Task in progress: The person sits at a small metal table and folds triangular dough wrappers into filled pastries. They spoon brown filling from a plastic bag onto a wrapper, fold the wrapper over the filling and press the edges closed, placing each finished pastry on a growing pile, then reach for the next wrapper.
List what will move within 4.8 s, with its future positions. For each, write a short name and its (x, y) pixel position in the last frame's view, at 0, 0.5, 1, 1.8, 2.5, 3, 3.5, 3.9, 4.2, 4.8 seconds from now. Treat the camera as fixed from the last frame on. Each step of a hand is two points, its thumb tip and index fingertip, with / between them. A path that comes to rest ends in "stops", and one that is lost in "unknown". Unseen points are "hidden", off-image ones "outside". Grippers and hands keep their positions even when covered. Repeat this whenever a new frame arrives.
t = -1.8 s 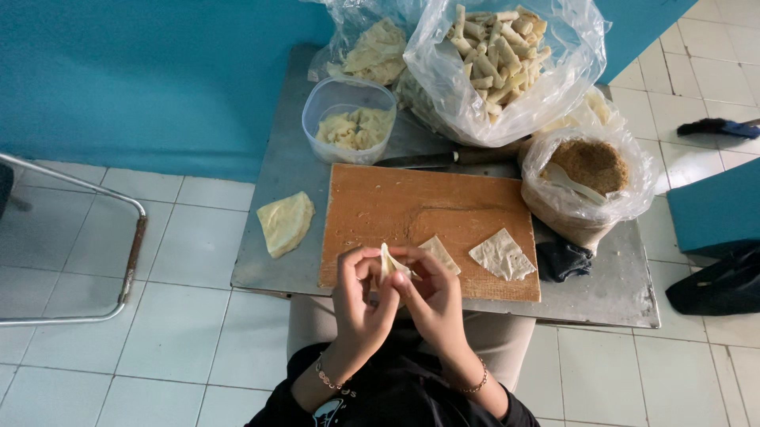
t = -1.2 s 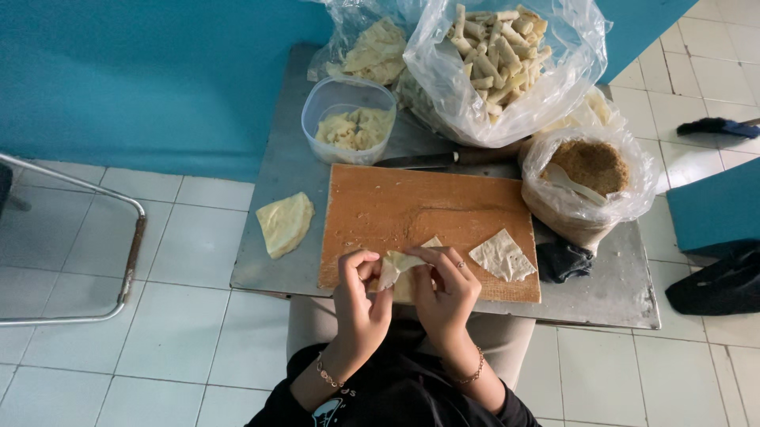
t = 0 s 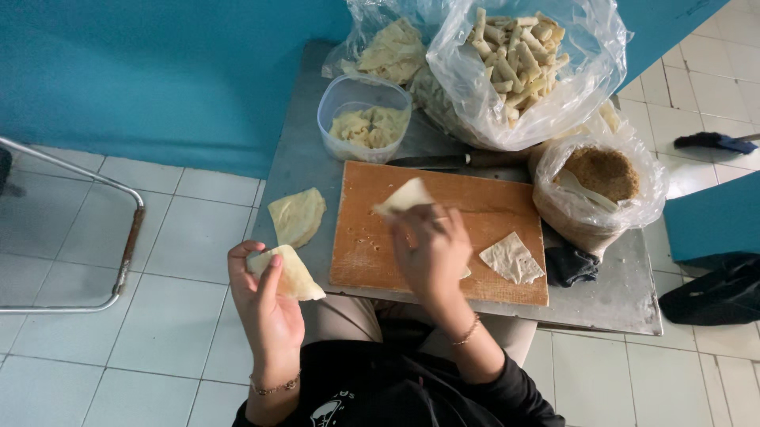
pale triangular dough wrapper: (405, 198) (379, 218) (364, 231) (374, 234) stops
pale triangular dough wrapper: hidden hidden hidden hidden hidden hidden hidden hidden (424, 269) (448, 262)
pale triangular dough wrapper: (289, 273) (296, 273) (302, 272) (406, 263) (415, 272) (417, 275) (420, 274) (428, 273) (414, 260) (392, 261)
left hand: (276, 258)/(257, 246) (286, 260)/(264, 243) (295, 263)/(273, 241) (415, 281)/(400, 236) (428, 298)/(406, 247) (414, 280)/(397, 240) (431, 303)/(427, 280) (435, 289)/(411, 268) (410, 269)/(408, 280) (358, 251)/(369, 254)
right hand: (399, 227)/(401, 220) (370, 236)/(374, 234) (358, 255)/(357, 243) (428, 296)/(432, 273) (424, 308)/(432, 288) (426, 307)/(431, 298) (435, 296)/(434, 281) (441, 285)/(442, 274) (434, 276)/(431, 271) (487, 258)/(480, 251)

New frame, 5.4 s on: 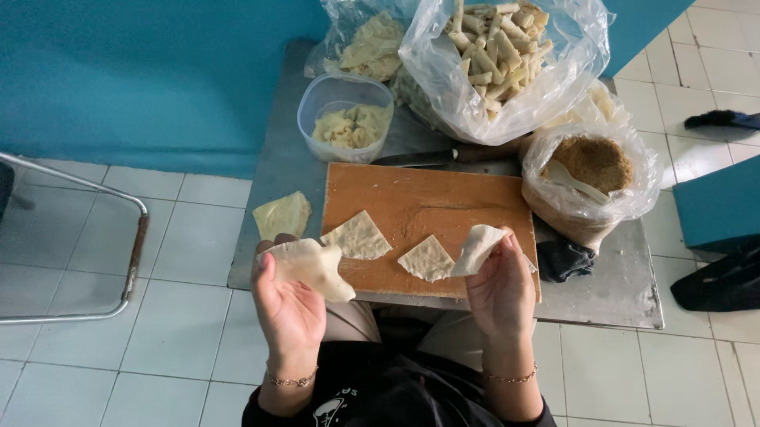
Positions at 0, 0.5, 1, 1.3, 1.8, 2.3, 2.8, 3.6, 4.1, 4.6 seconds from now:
pale triangular dough wrapper: (477, 248) (421, 186) (397, 202) (404, 202) stops
pale triangular dough wrapper: (310, 266) (318, 267) (346, 261) (452, 223) (465, 215) (460, 220) (460, 220) (460, 220) hidden hidden
left hand: (263, 257)/(281, 250) (288, 251)/(300, 251) (321, 249)/(334, 246) (432, 239)/(436, 218) (403, 223)/(402, 206) (408, 239)/(411, 210) (417, 238)/(410, 209) (419, 242)/(413, 210) (424, 243)/(422, 212) (425, 244)/(424, 214)
right hand: (511, 238)/(499, 235) (408, 200)/(409, 194) (403, 202)/(396, 199) (461, 225)/(458, 228) (477, 211)/(486, 198) (410, 162)/(394, 149) (314, 124)/(290, 89) (386, 133)/(387, 113) (435, 215)/(423, 189) (441, 219)/(427, 193)

